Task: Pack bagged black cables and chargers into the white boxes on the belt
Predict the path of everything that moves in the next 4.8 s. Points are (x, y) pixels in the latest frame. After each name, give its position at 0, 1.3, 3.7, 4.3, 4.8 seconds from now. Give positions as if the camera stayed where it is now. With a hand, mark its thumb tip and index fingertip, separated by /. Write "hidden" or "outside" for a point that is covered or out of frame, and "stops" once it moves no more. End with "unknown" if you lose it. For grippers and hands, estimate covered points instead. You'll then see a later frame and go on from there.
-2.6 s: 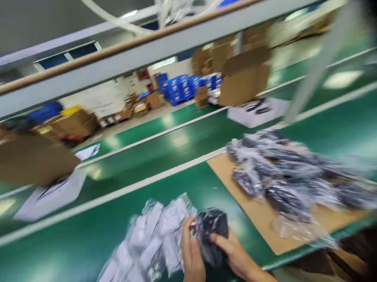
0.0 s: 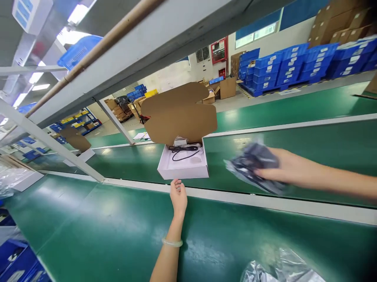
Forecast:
bagged black charger with cable: (256, 167) hidden outside hidden hidden
left hand: (183, 184)/(179, 180) (193, 190)/(194, 187) outside unknown

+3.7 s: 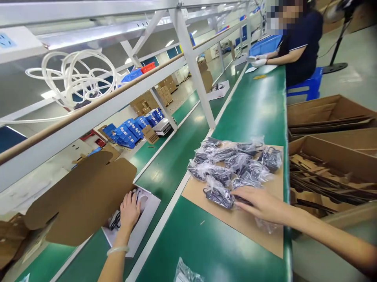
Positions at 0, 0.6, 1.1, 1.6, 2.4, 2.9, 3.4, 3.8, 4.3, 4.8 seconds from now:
bagged black charger with cable: (131, 211) (172, 172) stops
bagged black charger with cable: (219, 194) (194, 203) outside outside outside outside outside outside outside outside
left hand: (140, 199)/(137, 192) outside outside outside outside outside outside outside outside outside
right hand: (235, 201)/(229, 196) (193, 198)/(198, 205) outside outside/(196, 281) outside outside outside outside outside outside

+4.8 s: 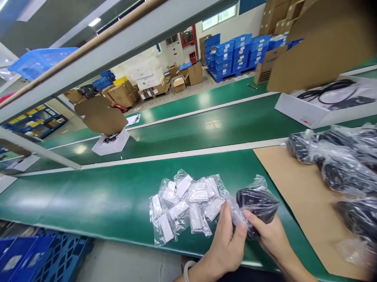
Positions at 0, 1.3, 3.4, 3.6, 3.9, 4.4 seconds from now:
bagged black charger with cable: (256, 207) (250, 221) (184, 134) (155, 128) (156, 138) (164, 135)
left hand: (243, 223)/(233, 201) (226, 221)/(238, 236) (146, 144)/(146, 140) (148, 144)/(148, 140) (153, 144)/(153, 139) (157, 154)/(157, 148)
right hand: (242, 209)/(240, 204) (238, 231)/(225, 208) (157, 137)/(158, 132) (150, 133)/(149, 128) (155, 139)/(154, 136) unknown

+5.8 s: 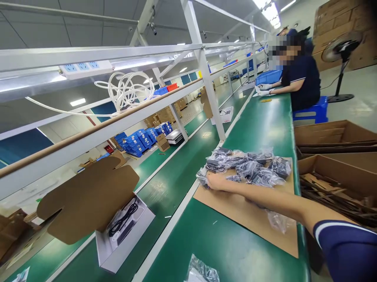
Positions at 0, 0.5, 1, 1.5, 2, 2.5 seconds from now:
bagged black charger with cable: (204, 177) (210, 244) outside outside outside outside
right hand: (206, 183)/(208, 180) (202, 215)/(207, 226) (245, 264)/(225, 232) outside outside outside/(213, 271)

